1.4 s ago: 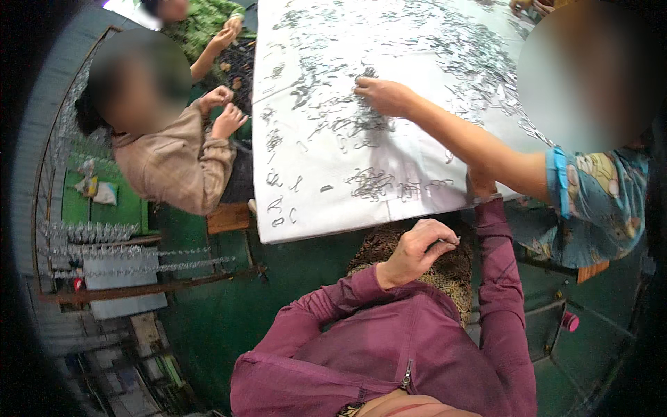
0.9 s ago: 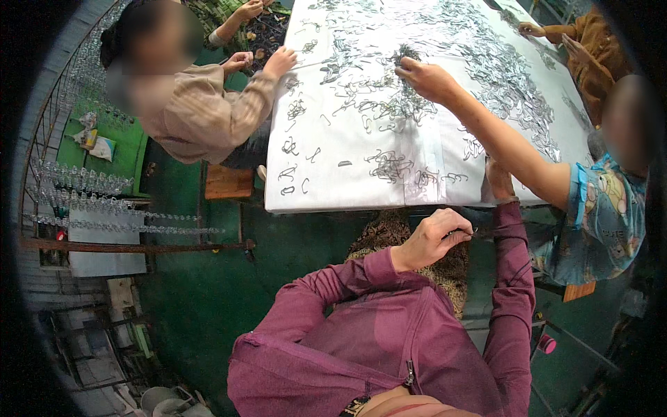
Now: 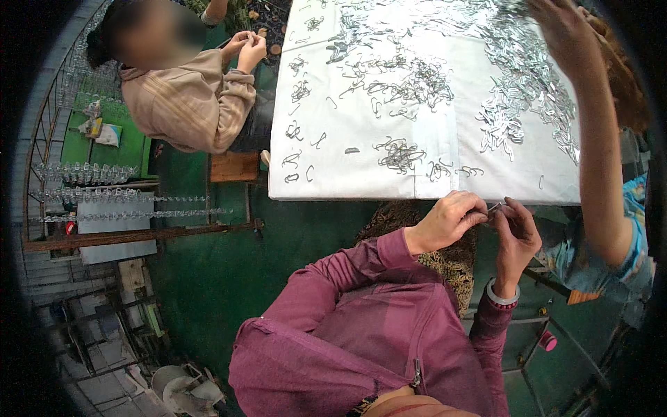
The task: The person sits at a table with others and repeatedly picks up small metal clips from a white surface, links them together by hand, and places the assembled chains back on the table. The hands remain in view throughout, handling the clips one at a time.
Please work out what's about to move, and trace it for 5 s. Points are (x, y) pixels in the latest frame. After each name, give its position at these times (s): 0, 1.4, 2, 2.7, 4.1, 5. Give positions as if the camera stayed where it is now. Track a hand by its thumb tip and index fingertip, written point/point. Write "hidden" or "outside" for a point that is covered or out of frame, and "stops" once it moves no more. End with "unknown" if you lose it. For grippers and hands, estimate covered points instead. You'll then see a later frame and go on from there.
chain of linked metal clips: (492, 212) (482, 229) (484, 230) (486, 232) (496, 218) (483, 218)
left hand: (483, 219)/(481, 212) (400, 112)/(399, 111) (492, 232)/(496, 225) (478, 229)/(484, 226) (488, 219)/(487, 211) (367, 100)/(363, 97)
right hand: (500, 214)/(507, 201) (512, 234)/(518, 226) (499, 230)/(504, 221) (524, 183)/(522, 175) (507, 216)/(513, 204) (515, 214)/(518, 204)

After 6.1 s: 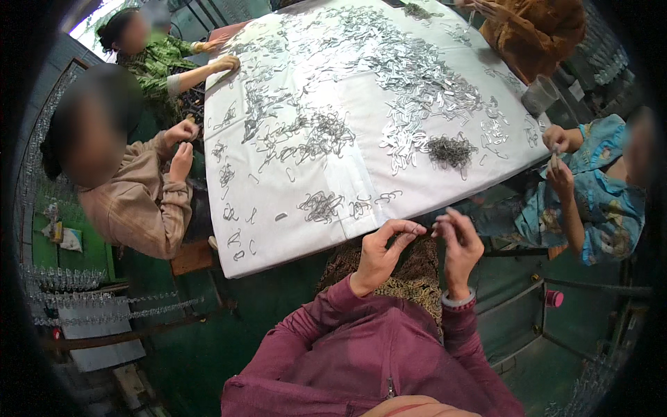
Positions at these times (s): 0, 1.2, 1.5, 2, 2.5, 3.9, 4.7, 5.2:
chain of linked metal clips: (429, 231) (430, 231) (423, 224) (405, 231) (414, 233) hidden (428, 242) (419, 219)
left hand: (412, 236)/(414, 229) (422, 238)/(421, 228) (415, 235)/(413, 226) (381, 222)/(375, 204) (294, 179)/(286, 181) (423, 229)/(426, 222) (418, 246)/(418, 241) (412, 234)/(411, 227)
right hand: (437, 223)/(439, 212) (437, 227)/(437, 209) (431, 224)/(431, 210) (430, 226)/(428, 215) (436, 225)/(432, 214) (435, 231)/(435, 222) (404, 164)/(396, 153) (432, 208)/(429, 198)

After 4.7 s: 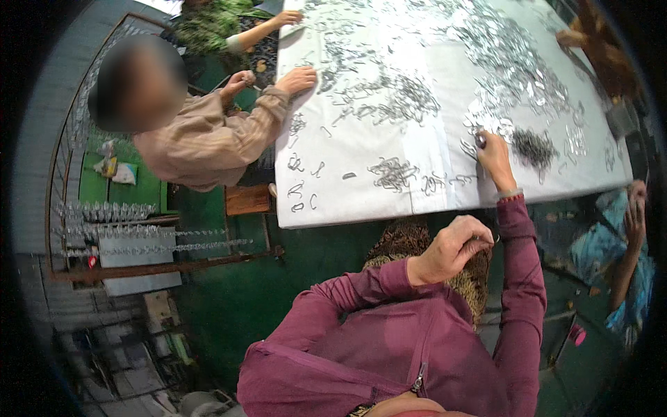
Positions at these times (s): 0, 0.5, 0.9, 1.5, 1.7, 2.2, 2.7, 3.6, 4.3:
chain of linked metal clips: (494, 242) (491, 215) (482, 216) (472, 226) (469, 226) (473, 235) (475, 246) (486, 232) (485, 235)
left hand: (483, 243)/(484, 238) (481, 229)/(482, 221) (477, 218)/(478, 213) (386, 126)/(385, 123) (377, 123)/(375, 121) (364, 116)/(364, 106) (356, 123)/(356, 118) (490, 217)/(494, 211) (475, 240)/(479, 233)
right hand: (483, 147)/(478, 134) (506, 206)/(506, 195) (497, 206)/(499, 185) (496, 225)/(496, 217) (498, 224)/(498, 214) (506, 232)/(508, 222) (503, 237)/(505, 228) (499, 228)/(502, 216) (471, 156)/(469, 152)

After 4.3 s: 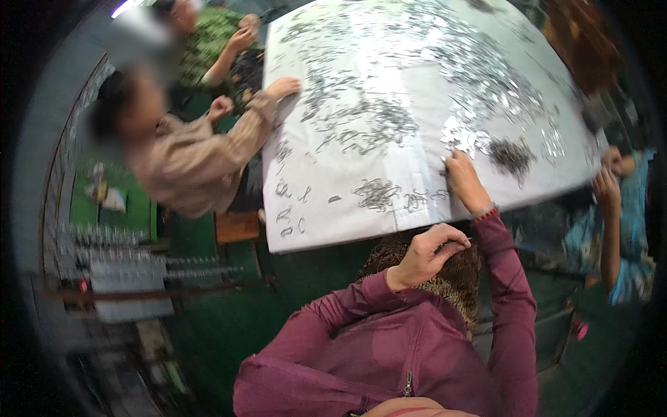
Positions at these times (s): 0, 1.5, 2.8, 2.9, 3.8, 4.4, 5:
chain of linked metal clips: (469, 242) (451, 226) (462, 226) (467, 225) (462, 233) (473, 219) (461, 217)
left hand: (460, 248)/(463, 241) (390, 160)/(391, 152) (462, 210)/(465, 205) (471, 212)/(473, 205) (454, 234)/(457, 229) (464, 221)/(462, 211) (370, 150)/(366, 149)
right hand: (452, 170)/(449, 167) (480, 224)/(482, 214) (481, 218)/(482, 205) (482, 218)/(483, 205) (446, 175)/(443, 173) (482, 210)/(483, 198) (480, 207)/(480, 198)

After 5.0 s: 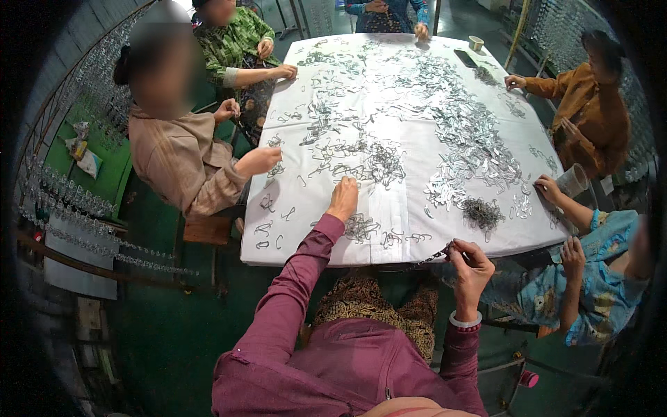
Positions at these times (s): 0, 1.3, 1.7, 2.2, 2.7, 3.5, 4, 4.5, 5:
chain of linked metal clips: (435, 256) (517, 282) (520, 306) (551, 316) (556, 323) (549, 341) (527, 337) (523, 332) hidden
flat silver metal clip: hidden hidden hidden (417, 206) (384, 208) (327, 212) (340, 215) (350, 223) (378, 232)
left hand: (358, 188)/(354, 186) (506, 290)/(508, 274) (418, 206)/(420, 202) (412, 206)/(413, 203) (381, 205)/(379, 198) (322, 214)/(323, 211) (336, 220)/(337, 215) (348, 227)/(347, 225) (370, 235)/(375, 231)
right hand: (453, 250)/(454, 242) (512, 293)/(517, 287) (570, 309)/(578, 302) (591, 313)/(600, 309) (593, 324)/(602, 319) (581, 347)/(584, 345) (569, 350)/(577, 343) (573, 340)/(579, 334) (569, 346)/(575, 341)

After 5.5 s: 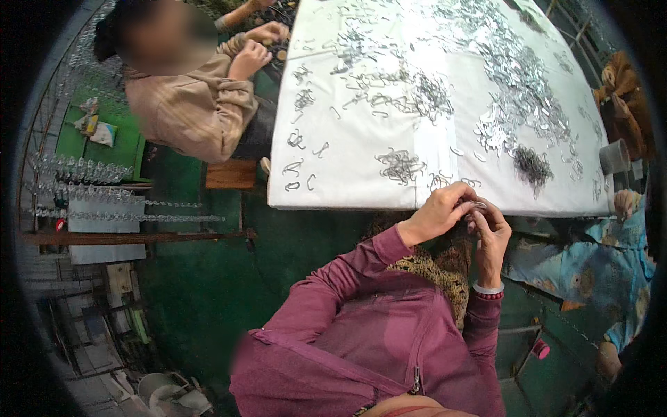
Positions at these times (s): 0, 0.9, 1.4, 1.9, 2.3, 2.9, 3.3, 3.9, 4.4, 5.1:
flat silver metal clip: (478, 204) (489, 210) (479, 224) (479, 252) (481, 254) (479, 256) (476, 266) (467, 274) (469, 283) (464, 270)
thin wire hook: hidden (371, 115) (465, 215) (475, 250) (474, 255) (473, 256) (473, 263) hidden hidden hidden
left hand: (471, 206)/(472, 198) (370, 116)/(368, 113) (458, 215)/(461, 209) (470, 253)/(472, 249) (470, 257)/(472, 254) (468, 256)/(473, 251) (463, 263)/(469, 266) (449, 277)/(457, 277) (452, 288)/(458, 284) (448, 281)/(451, 274)
right hand: (479, 210)/(478, 202) (498, 209)/(496, 207) (492, 222)/(486, 221) (491, 244)/(491, 236) (489, 247)/(484, 243) (486, 250)/(481, 247) (473, 280)/(477, 261) (460, 284)/(465, 268) (461, 289)/(466, 275) (461, 273)/(462, 265)

